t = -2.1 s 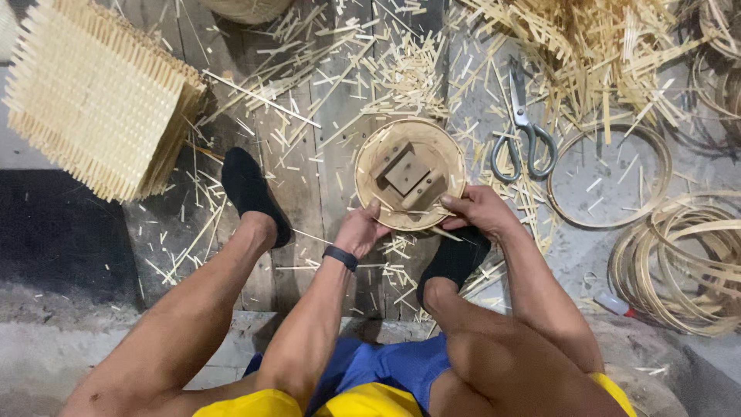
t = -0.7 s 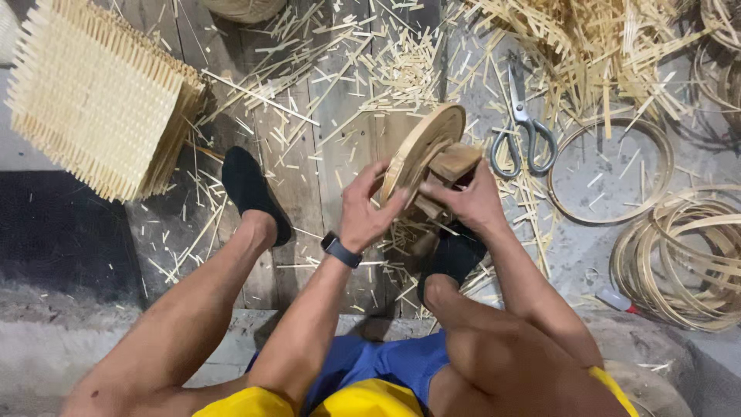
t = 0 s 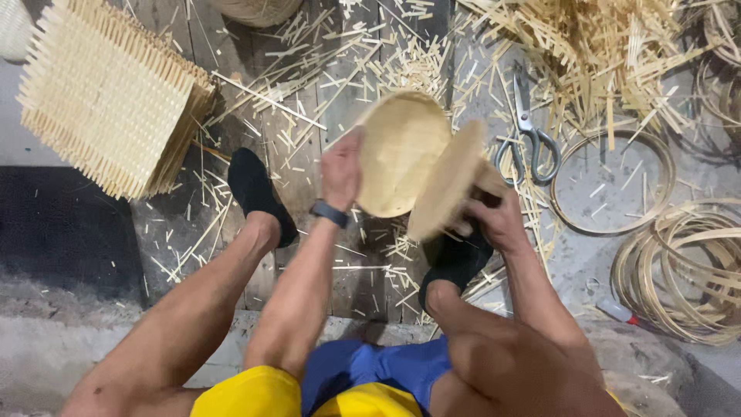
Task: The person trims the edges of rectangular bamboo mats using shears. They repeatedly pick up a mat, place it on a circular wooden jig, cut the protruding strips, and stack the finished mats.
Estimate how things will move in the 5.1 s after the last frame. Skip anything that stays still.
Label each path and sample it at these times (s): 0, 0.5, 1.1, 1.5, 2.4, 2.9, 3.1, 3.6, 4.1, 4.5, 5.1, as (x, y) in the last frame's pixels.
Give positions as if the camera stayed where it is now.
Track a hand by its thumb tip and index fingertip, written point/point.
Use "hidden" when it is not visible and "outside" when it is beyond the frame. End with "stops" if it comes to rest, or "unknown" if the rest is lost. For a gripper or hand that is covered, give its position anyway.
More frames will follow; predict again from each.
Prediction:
round wooden jig: (455, 182) (436, 176) (435, 194) (419, 163) (419, 163) (419, 163) (419, 163) (419, 163) (419, 163) (419, 163) hidden
round woven bamboo tray: (401, 153) (358, 125) (394, 140) (428, 170) outside outside outside outside outside stops
woven bamboo mat: (108, 96) (108, 96) (108, 96) (108, 96) (108, 96) (108, 96) (108, 96) (108, 96) (103, 95) (166, 98) (412, 157)
left hand: (357, 131)/(362, 131) (292, 142)/(310, 139) (359, 193)/(362, 182) (394, 216)/(391, 205) outside outside outside outside (171, 142)/(159, 133) (210, 137)/(207, 136) (355, 157)/(325, 141)
right hand: (457, 204)/(463, 179) (471, 197)/(447, 191) (479, 187)/(459, 179) (474, 212)/(471, 190) (484, 210)/(471, 206) (484, 204)/(468, 202) (483, 205)/(467, 203) (480, 208)/(465, 206) (438, 192)/(429, 196) (509, 187)/(490, 183) (465, 175)/(469, 165)

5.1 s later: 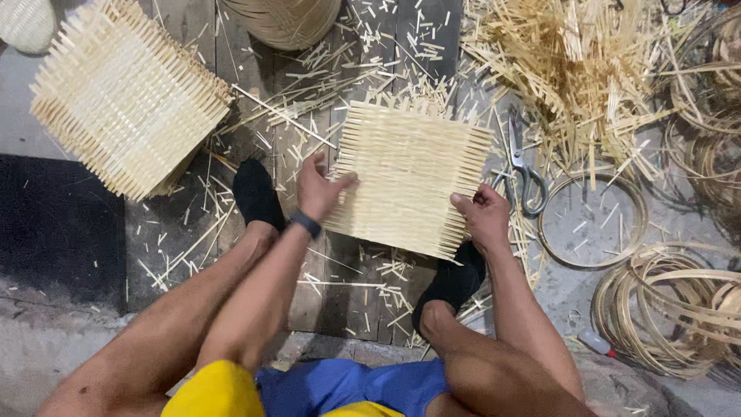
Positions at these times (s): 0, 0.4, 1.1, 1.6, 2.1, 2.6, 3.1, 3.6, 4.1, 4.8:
thin bamboo hoop: (592, 219) (592, 219) (605, 212) (712, 152) (465, 228) (448, 215) (433, 198) (421, 182) (416, 179) (420, 184)
left hand: (351, 176)/(321, 159) (350, 182)/(345, 179) (313, 151)/(283, 132) (507, 195)/(522, 204) (407, 169)/(419, 188) (382, 164)/(384, 192) (351, 156)/(364, 173) (365, 163)/(362, 161) (363, 170)/(358, 167) (368, 172)/(361, 168)
right hand: (454, 200)/(458, 191) (465, 195)/(470, 186) (580, 233)/(589, 224) (669, 250)/(653, 243) (552, 196)/(535, 178) (540, 192)/(526, 173) (511, 214)/(522, 174) (474, 178)/(484, 162) (470, 178)/(478, 172) (475, 180)/(481, 174)

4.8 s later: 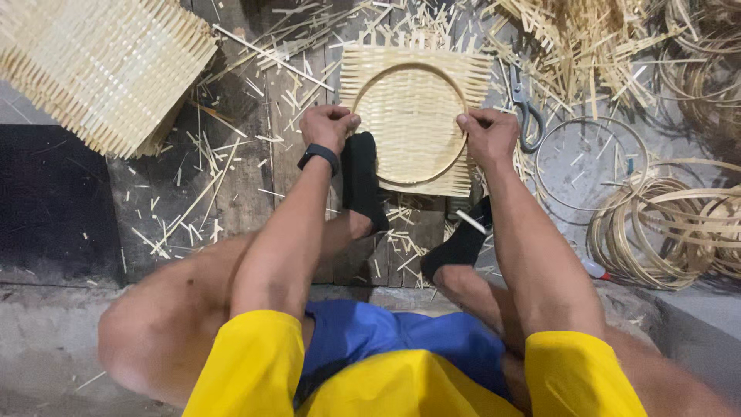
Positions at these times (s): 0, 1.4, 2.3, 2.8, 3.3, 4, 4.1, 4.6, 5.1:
woven bamboo mat: (412, 120) (412, 122) (394, 130) (383, 133) (400, 124) (403, 124) (398, 124) (401, 122) (415, 129)
thin bamboo hoop: (409, 124) (413, 123) (401, 129) (391, 134) hidden hidden hidden hidden hidden
large metal shears: (522, 104) (522, 104) (522, 104) (522, 104) (522, 104) (522, 104) (498, 114) (506, 126) (515, 152)
left hand: (354, 115)/(346, 112) (421, 56)/(417, 63) (407, 56)/(388, 43) (351, 84)/(349, 92) (389, 71)/(368, 56) (386, 166)/(388, 151) (394, 192)/(384, 141) (424, 161)/(394, 92) (430, 177)/(407, 106)
right hand: (463, 116)/(468, 110) (438, 75)/(434, 73) (405, 57)/(408, 61) (353, 68)/(377, 71) (412, 49)/(430, 35) (487, 153)/(505, 140) (486, 159)/(508, 144) (497, 162)/(521, 151) (496, 177)/(520, 179)

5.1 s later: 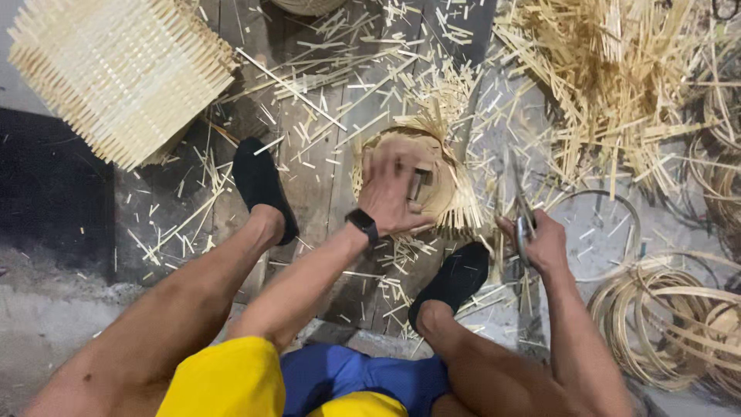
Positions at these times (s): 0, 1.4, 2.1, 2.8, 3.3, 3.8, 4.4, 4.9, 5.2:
large metal shears: (521, 211) (507, 201) (490, 206) (479, 172) (476, 162) (474, 163) (486, 171) (481, 166) (472, 158)
left hand: (428, 222)/(414, 149) (419, 208)/(410, 147) (423, 207)/(419, 147) (409, 218)/(437, 166) (445, 192)/(418, 150) (423, 211)/(421, 167) (432, 191)/(385, 142) (428, 200)/(408, 139) (425, 212)/(418, 143)
right hand: (500, 228)/(525, 233) (481, 213)/(480, 235) (479, 219)/(505, 211) (488, 198)/(510, 182) (481, 185)/(506, 173) (495, 179)/(504, 168) (496, 183)/(513, 172) (495, 183)/(505, 170) (490, 171)/(503, 165)

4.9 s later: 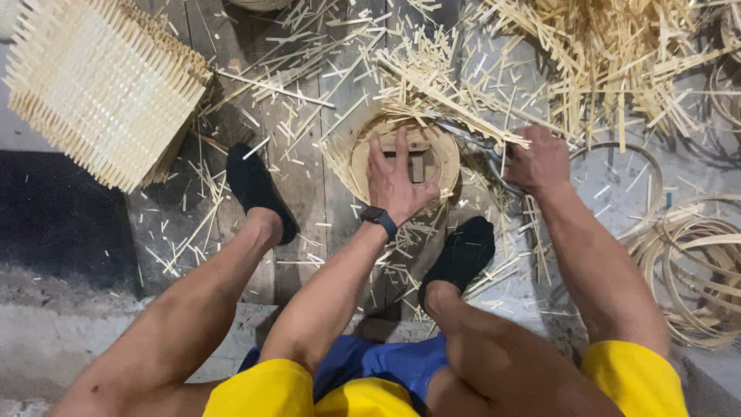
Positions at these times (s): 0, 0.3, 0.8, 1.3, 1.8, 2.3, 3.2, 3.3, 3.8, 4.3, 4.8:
round wooden jig: (408, 166) (408, 163) (399, 163) (403, 162) (406, 167) (407, 173) (405, 179) (406, 180) (405, 178) (411, 188) (409, 189)
woven bamboo mat: (402, 164) (403, 160) (398, 161) (403, 160) (406, 167) (407, 173) (405, 179) (406, 180) (405, 177) (412, 185) (410, 187)
large metal shears: (486, 144) (475, 137) (481, 140) (480, 141) (486, 144) (488, 154) (474, 147) (477, 147) (504, 128) (531, 120) (531, 120)
left hand: (431, 187)/(399, 127) (430, 200)/(411, 130) (427, 182)/(384, 132) (431, 192)/(420, 135) (418, 206)/(430, 159) (427, 205)/(402, 139) (405, 217)/(428, 157) (404, 217)/(429, 160) (412, 219)/(430, 165) (427, 144)/(423, 131) (388, 128)/(381, 125)
right hand: (505, 159)/(515, 143) (499, 147)/(512, 138) (500, 153)/(513, 141) (493, 157)/(512, 146) (498, 154)/(515, 143) (504, 162)/(518, 147) (492, 160)/(504, 144) (493, 163)/(506, 145) (511, 141)/(523, 137) (455, 169)/(459, 164) (456, 181)/(460, 177)

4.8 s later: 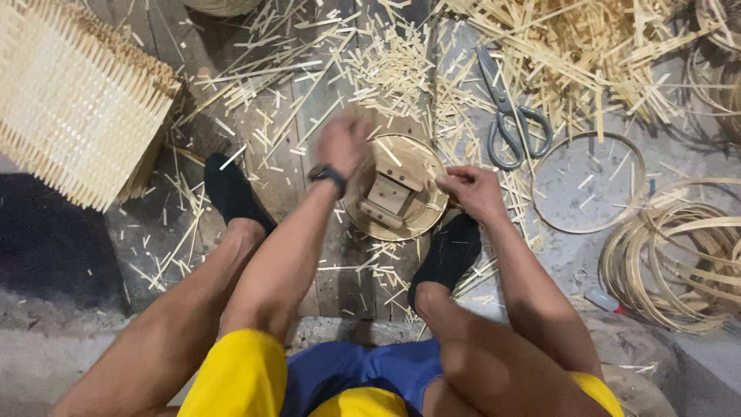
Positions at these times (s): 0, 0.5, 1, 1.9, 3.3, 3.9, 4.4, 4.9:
round wooden jig: (395, 189) (394, 192) (395, 179) (435, 168) (411, 222) (375, 179) stops
woven bamboo mat: (395, 188) (397, 187) (398, 174) (433, 132) (391, 156) outside outside outside
thin bamboo hoop: (395, 188) (396, 188) (398, 174) (432, 135) (386, 160) hidden hidden hidden
left hand: (369, 128)/(362, 125) (355, 168)/(345, 166) (369, 206)/(377, 203) (409, 145)/(411, 126) (350, 111)/(337, 107) (275, 35)/(289, 29) outside (187, 122)/(111, 78)
right hand: (441, 180)/(445, 174) (443, 191)/(447, 191) (430, 205)/(429, 207) (423, 186)/(468, 146) (473, 208)/(470, 192) (458, 214)/(461, 205) (459, 209)/(460, 200) (459, 206)/(459, 202)

